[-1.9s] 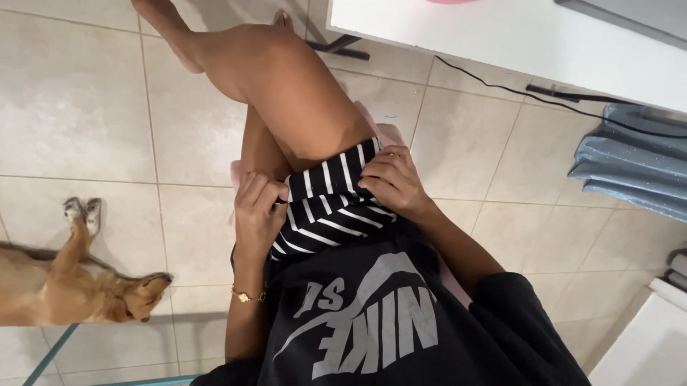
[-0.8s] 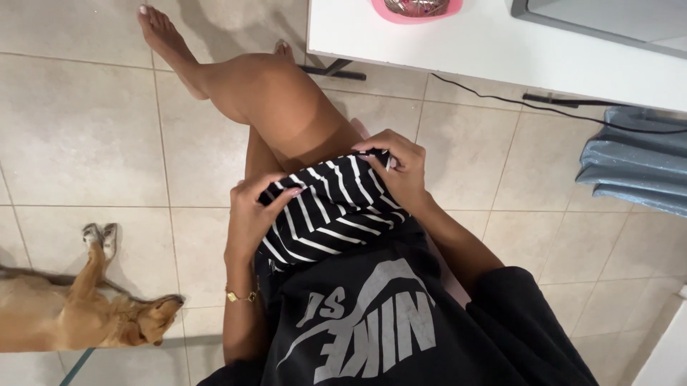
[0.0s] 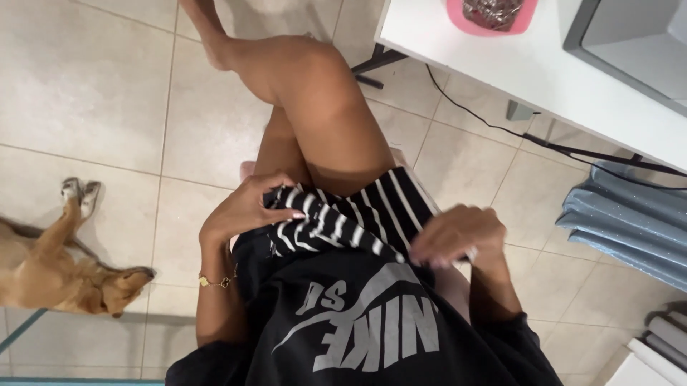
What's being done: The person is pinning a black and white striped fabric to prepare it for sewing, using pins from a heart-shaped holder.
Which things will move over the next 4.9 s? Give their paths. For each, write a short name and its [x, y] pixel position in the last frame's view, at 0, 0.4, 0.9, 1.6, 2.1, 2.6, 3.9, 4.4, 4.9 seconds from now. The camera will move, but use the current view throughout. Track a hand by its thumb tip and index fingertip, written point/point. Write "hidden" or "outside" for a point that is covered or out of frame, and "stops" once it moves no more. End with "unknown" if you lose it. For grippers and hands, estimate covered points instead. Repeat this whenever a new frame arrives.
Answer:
black and white striped fabric: [349, 220] [381, 245] [378, 212] [372, 212] [352, 209] [323, 218] [352, 216] [352, 232] [321, 246]
left hand: [302, 217]/[298, 194] [298, 264]/[292, 249] [315, 219]/[313, 209] [297, 223]/[292, 213] [267, 225]/[267, 224] [262, 227]/[260, 231] [354, 219]/[345, 197] [299, 249]/[307, 246] [212, 267]/[216, 266]
right hand: [444, 270]/[434, 265] [546, 309]/[539, 293] [557, 197]/[563, 199] [560, 184]/[560, 185] [501, 158]/[502, 153] [344, 198]/[342, 184] [362, 204]/[359, 202] [390, 224]/[394, 206] [402, 240]/[405, 228]

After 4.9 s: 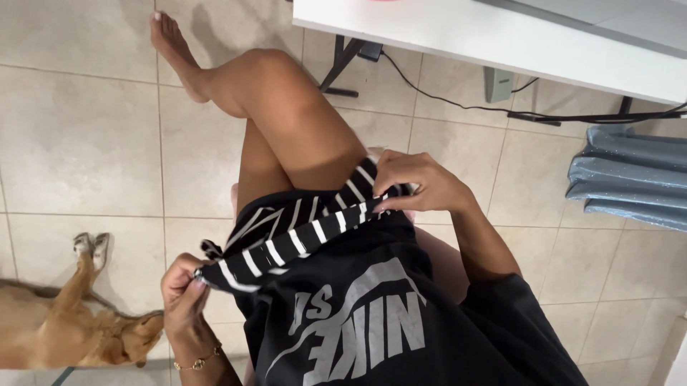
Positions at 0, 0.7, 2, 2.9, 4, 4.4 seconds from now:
black and white striped fabric: [301, 234] [313, 207] [321, 207] [303, 206] stops
left hand: [203, 273]/[207, 272] [267, 201]/[261, 190] [265, 216]/[259, 211] [284, 178]/[279, 171] [295, 175]/[294, 168] [294, 174]/[294, 163]
right hand: [373, 211]/[373, 198] [375, 159]/[381, 157] [397, 132]/[409, 131] [290, 179]/[291, 174] [301, 162]/[305, 161] [296, 163]/[299, 158]

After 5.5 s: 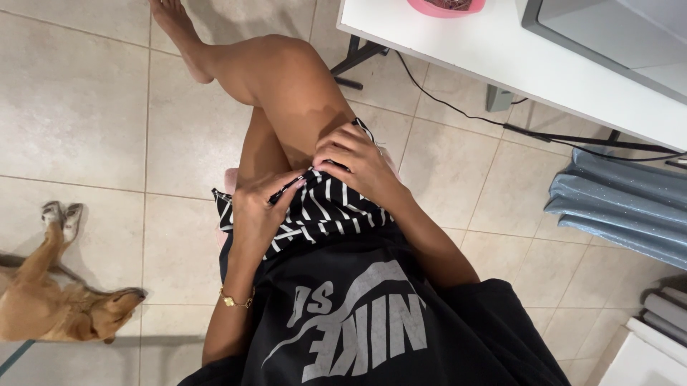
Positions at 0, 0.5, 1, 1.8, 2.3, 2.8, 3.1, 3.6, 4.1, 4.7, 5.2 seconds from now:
black and white striped fabric: [316, 209] [314, 210] [315, 212] [329, 214] [336, 229] [342, 233] [327, 209] [322, 208] [311, 221] [322, 219] [323, 222]
left hand: [305, 180]/[311, 171] [303, 181]/[308, 171] [307, 182]/[306, 171] [322, 191]/[314, 168] [354, 220]/[349, 214] [342, 190]/[338, 184] [325, 173]/[326, 168] [315, 173]/[315, 170] [311, 178]/[305, 171] [313, 172]/[311, 167] [323, 179]/[321, 174]
right hand: [311, 163]/[314, 166] [307, 165]/[310, 169] [309, 174]/[311, 174] [353, 185]/[352, 176] [357, 201]/[358, 195] [352, 187]/[355, 177] [418, 68]/[413, 59] outside [326, 187]/[328, 177] [327, 180]/[325, 175] [320, 182]/[335, 165]

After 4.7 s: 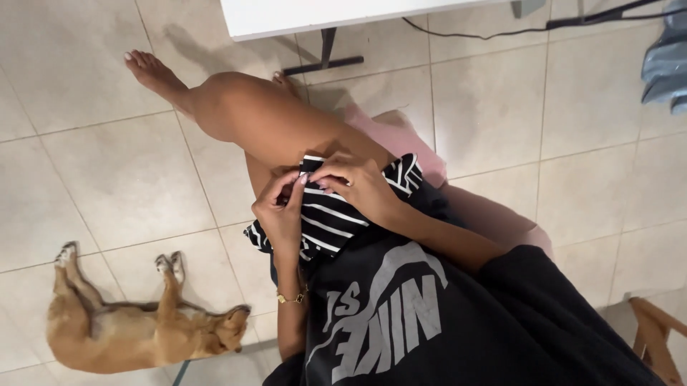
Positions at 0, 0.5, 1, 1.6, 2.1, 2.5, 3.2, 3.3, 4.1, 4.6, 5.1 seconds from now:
black and white striped fabric: [327, 217] [332, 218] [330, 218] [336, 219] [340, 210] [339, 201] [334, 203] [334, 203] [334, 201] [328, 203] [323, 209]
metal sewing pin: hidden hidden hidden hidden hidden hidden hidden hidden outside [334, 143] [316, 168]
left hand: [305, 175]/[302, 172] [315, 179]/[311, 176] [308, 181]/[304, 173] [313, 186]/[319, 177] [329, 163]/[320, 157] [319, 155]/[314, 147] [319, 153]/[313, 145] [318, 152]/[313, 146] [317, 157]/[312, 149] [295, 157]/[288, 151] [295, 155]/[288, 152]
right hand: [319, 179]/[314, 176] [320, 181]/[325, 161] [318, 186]/[326, 168] [322, 195]/[317, 168] [323, 150]/[322, 146] outside outside outside outside [344, 117]/[343, 117] [320, 167]/[320, 163]

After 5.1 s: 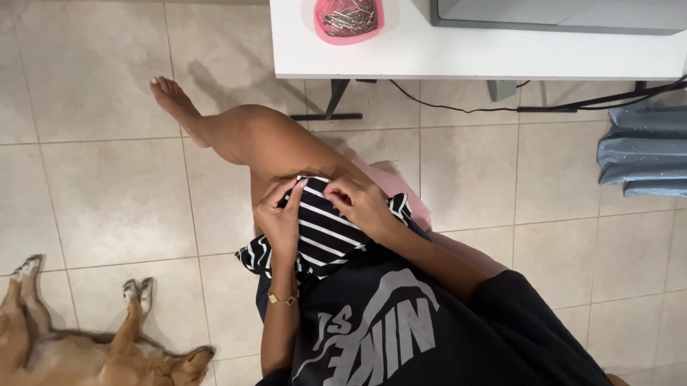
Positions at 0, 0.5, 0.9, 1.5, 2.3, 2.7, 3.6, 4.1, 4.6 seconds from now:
black and white striped fabric: [324, 231] [326, 233] [328, 234] [327, 230] [320, 232] [251, 259] outside [373, 298] [333, 302]
metal sewing pin: [322, 193] [314, 188] [317, 184] [313, 189] [240, 214] [137, 251] hidden hidden hidden
left hand: [307, 178]/[301, 175] [303, 177]/[302, 171] [312, 183]/[313, 176] [306, 179]/[305, 170] [267, 201]/[252, 199] [51, 339]/[18, 293] unknown
right hand: [325, 193]/[326, 189] [319, 190]/[318, 187] [317, 187]/[320, 184] [321, 187]/[319, 185] [340, 233]/[338, 214] [362, 217]/[385, 208] unknown

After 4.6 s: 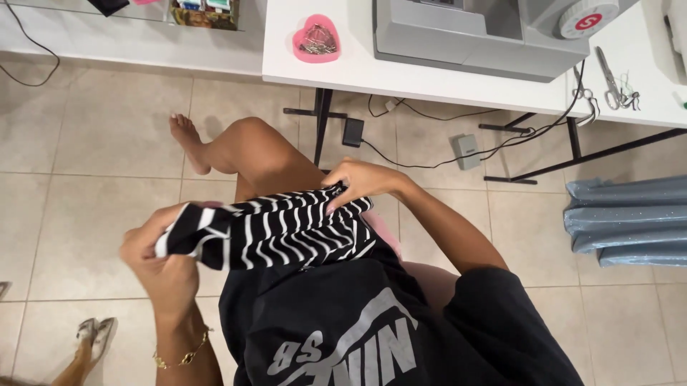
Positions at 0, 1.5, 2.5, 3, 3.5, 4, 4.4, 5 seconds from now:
black and white striped fabric: [281, 231] [282, 211] [294, 212] [293, 212] [276, 204] [269, 196] [267, 198] [266, 192]
left hand: [206, 213]/[211, 209] [300, 194]/[307, 192] [298, 201]/[302, 199] [298, 203]/[303, 200] [312, 210]/[318, 205] [313, 207]/[319, 208] [313, 213]/[320, 212] [307, 192]/[312, 190]
right hand: [325, 219]/[345, 199] [310, 194]/[310, 172] [346, 179]/[348, 182] [313, 197]/[311, 187] [317, 211]/[312, 196] [322, 193]/[305, 183] [317, 197]/[290, 192] [306, 182]/[302, 179]

